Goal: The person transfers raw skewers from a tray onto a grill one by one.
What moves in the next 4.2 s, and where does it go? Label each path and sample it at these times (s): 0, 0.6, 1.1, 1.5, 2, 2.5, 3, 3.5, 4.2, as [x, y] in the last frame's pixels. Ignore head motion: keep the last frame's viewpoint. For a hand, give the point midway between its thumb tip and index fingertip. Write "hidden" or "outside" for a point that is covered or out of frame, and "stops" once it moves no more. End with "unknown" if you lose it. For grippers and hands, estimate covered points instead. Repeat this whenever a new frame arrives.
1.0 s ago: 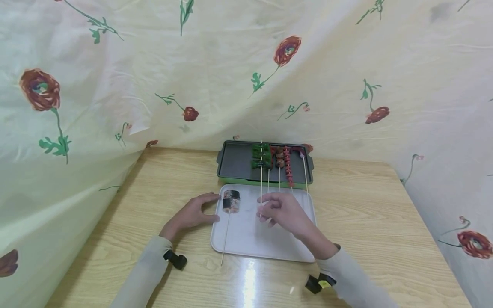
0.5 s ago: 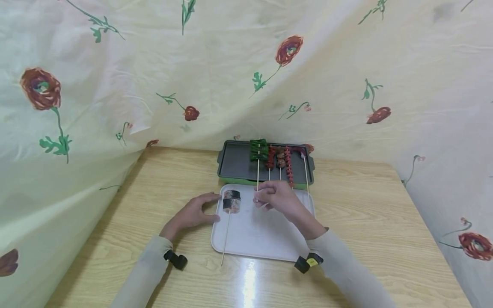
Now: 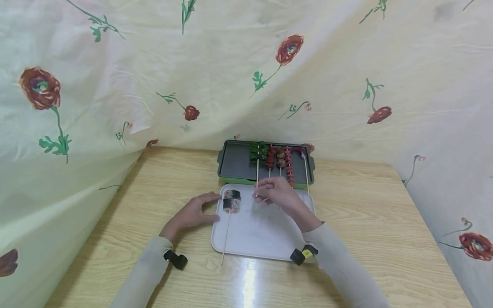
right hand: [263, 189] [263, 187] [265, 190] [265, 193] [268, 194] [266, 205] [249, 234] [239, 243] [233, 243]

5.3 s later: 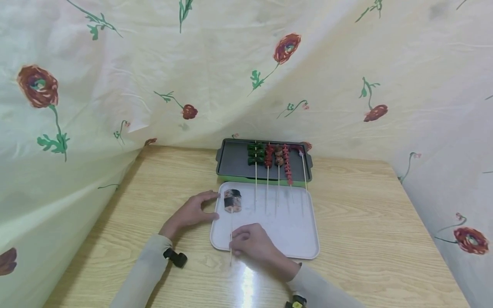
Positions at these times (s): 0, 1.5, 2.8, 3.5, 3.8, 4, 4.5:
black and pink fish skewer: [233, 203] [237, 179] [237, 150] [237, 152] stops
right hand: [238, 242] [246, 223] [240, 177] [241, 176] [241, 179] [241, 182] unknown

